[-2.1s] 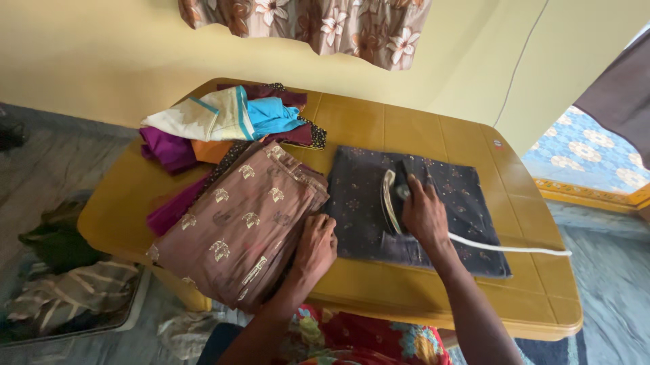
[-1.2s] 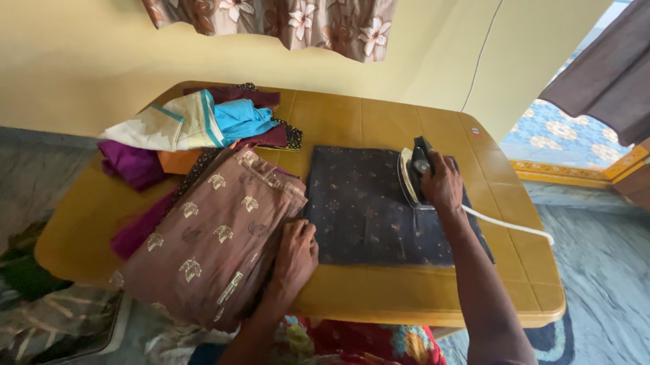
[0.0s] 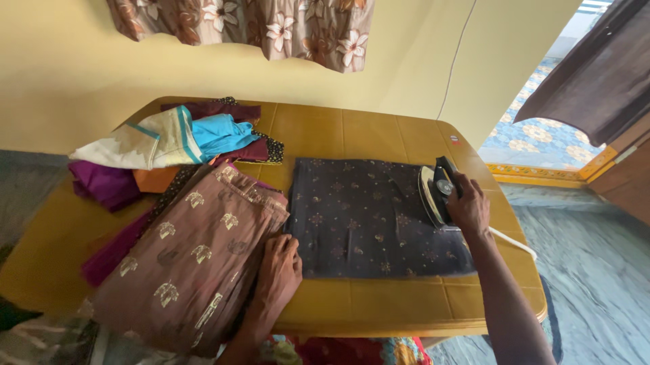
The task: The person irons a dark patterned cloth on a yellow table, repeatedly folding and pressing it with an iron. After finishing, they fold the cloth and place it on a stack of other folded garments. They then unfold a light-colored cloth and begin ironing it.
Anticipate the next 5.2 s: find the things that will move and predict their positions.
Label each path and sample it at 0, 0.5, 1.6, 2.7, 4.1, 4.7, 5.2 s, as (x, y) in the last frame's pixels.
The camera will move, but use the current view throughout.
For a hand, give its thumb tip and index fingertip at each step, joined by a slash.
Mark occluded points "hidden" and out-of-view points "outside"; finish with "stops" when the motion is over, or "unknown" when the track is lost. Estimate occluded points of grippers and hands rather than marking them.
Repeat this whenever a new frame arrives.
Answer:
black and chrome clothes iron: (440, 193) (419, 238) (357, 226) (311, 195) (402, 220) (413, 197) (420, 177)
left hand: (295, 257)/(296, 248) (302, 257)/(305, 242) (292, 254)/(293, 239) (297, 256)/(298, 238) (296, 256)/(301, 241) (376, 259)/(378, 238) (375, 260)/(377, 239)
right hand: (454, 189)/(455, 174) (434, 239)/(434, 217) (372, 223)/(368, 201) (323, 191)/(317, 169) (416, 218)/(415, 199) (424, 196)/(423, 176) (430, 171)/(430, 155)

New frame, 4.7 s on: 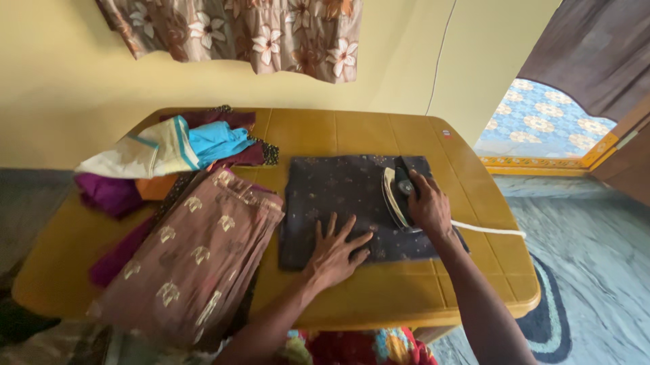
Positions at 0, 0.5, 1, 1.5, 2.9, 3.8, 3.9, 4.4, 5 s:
black and chrome clothes iron: (403, 194) (411, 174) (452, 227) (413, 171) (405, 194) (366, 205) (367, 205) (340, 198) (331, 194)
left hand: (368, 254)/(370, 235) (367, 256)/(369, 235) (365, 256)/(368, 237) (365, 255)/(368, 236) (337, 217)/(334, 198) (384, 206)/(364, 198) (382, 199)/(358, 189) (351, 183)/(337, 176) (339, 182)/(328, 178)
right hand: (413, 191)/(412, 172) (420, 167)/(419, 152) (468, 226)/(469, 207) (422, 164)/(423, 148) (416, 195)/(420, 178) (414, 225)/(415, 234) (409, 238)/(410, 243) (404, 219)/(406, 200) (393, 232)/(398, 209)

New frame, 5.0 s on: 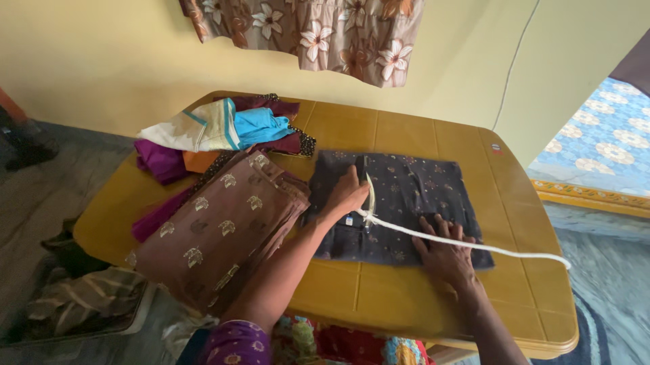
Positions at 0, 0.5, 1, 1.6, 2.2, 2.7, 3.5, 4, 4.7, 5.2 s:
black and chrome clothes iron: (356, 193) (354, 208) (363, 180) (335, 218) (350, 180) (360, 234) (390, 183) (380, 241) (403, 184) (392, 234)
left hand: (366, 181)/(356, 176) (359, 193)/(352, 181) (371, 166)/(363, 158) (336, 202)/(328, 194) (356, 165)/(349, 157) (365, 224)/(365, 214) (394, 171)/(387, 163) (385, 230)/(381, 217) (410, 169)/(401, 161) (403, 219)/(395, 200)
right hand: (415, 241)/(423, 217) (404, 232)/(412, 207) (406, 234)/(412, 212) (405, 236)/(413, 213) (408, 234)/(413, 211) (418, 232)/(434, 215) (426, 229)/(436, 212) (445, 230)/(455, 215) (454, 222)/(462, 213) (457, 225)/(461, 218)

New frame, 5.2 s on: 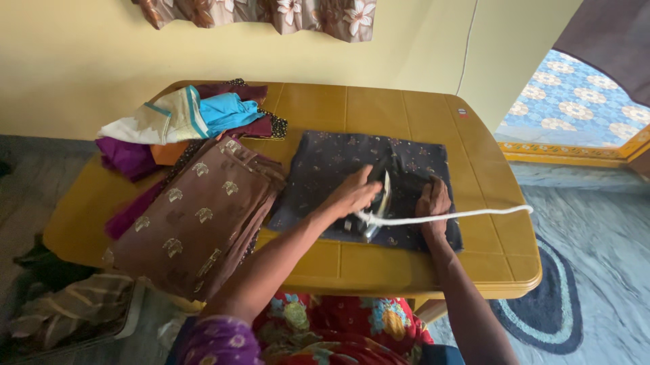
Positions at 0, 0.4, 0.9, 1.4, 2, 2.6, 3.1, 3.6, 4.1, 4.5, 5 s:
black and chrome clothes iron: (370, 202) (387, 196) (394, 155) (358, 202) (360, 158) (342, 177) (322, 180) (329, 145) (320, 194) (338, 186) (363, 150)
left hand: (378, 186)/(369, 169) (394, 183)/(392, 175) (399, 146)/(397, 141) (366, 186)/(356, 169) (366, 142)/(354, 135) (346, 159)/(337, 149) (323, 165)/(318, 155) (333, 126)/(325, 123) (325, 178)/(320, 167) (343, 172)/(339, 164) (369, 134)/(358, 130)
right hand: (430, 186)/(432, 179) (437, 177)/(434, 176) (431, 179)/(431, 175) (425, 182)/(428, 177) (418, 184)/(425, 176) (412, 184)/(422, 174) (410, 186)/(419, 176) (408, 186)/(418, 174) (406, 187)/(415, 176) (404, 189)/(414, 176) (397, 194)/(402, 176)

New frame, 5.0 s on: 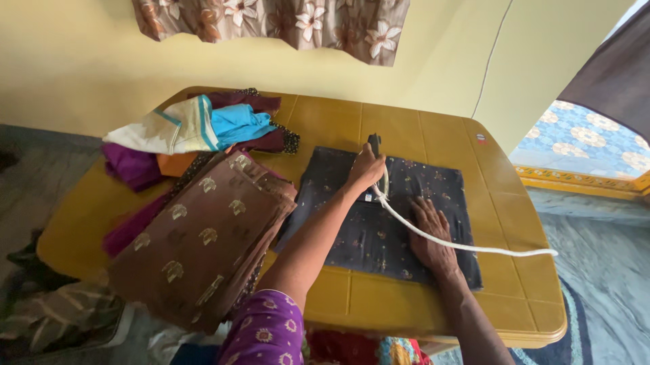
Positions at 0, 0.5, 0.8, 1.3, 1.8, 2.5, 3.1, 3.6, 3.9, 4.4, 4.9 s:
black and chrome clothes iron: (374, 170) (376, 201) (381, 219) (383, 215) (417, 213) (457, 252) (444, 198) (451, 184) (536, 209) (539, 248) (544, 243)
left hand: (382, 155)/(370, 149) (390, 181)/(381, 179) (373, 196)/(380, 192) (330, 221)/(333, 203) stops
right hand: (409, 223)/(415, 204) (426, 239)/(411, 235) (397, 254)/(406, 234) (391, 222)/(404, 199) (429, 221)/(446, 201) (475, 263)/(492, 238) (458, 201)/(472, 182) (457, 178)/(470, 179) (533, 227)/(550, 225) (530, 265)/(542, 263) (543, 263)/(554, 262)

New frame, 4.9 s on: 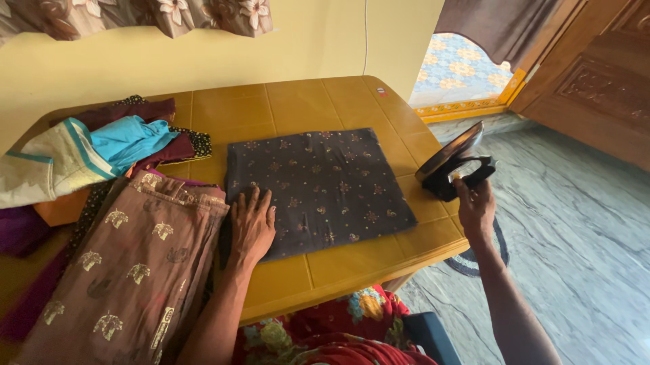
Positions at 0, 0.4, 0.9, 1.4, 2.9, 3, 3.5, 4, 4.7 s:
dark patterned cloth: (314, 193) (314, 193) (314, 193) (309, 192) (256, 192) (253, 196) (282, 196) (308, 211) (308, 202)
left hand: (272, 207)/(268, 190) (272, 207)/(268, 190) (273, 208)/(268, 191) (284, 215)/(283, 198) (293, 235)/(292, 227) (301, 261)/(301, 257) (270, 231)/(263, 205) (270, 220)/(262, 194) (284, 193)/(287, 173)
right hand: (458, 183)/(466, 179) (458, 187)/(468, 178) (431, 220)/(439, 213) (392, 211)/(412, 199) (238, 198)/(234, 183) (245, 205)/(239, 180) (273, 240)/(268, 209) (338, 222)/(316, 201) (315, 219)/(309, 197)

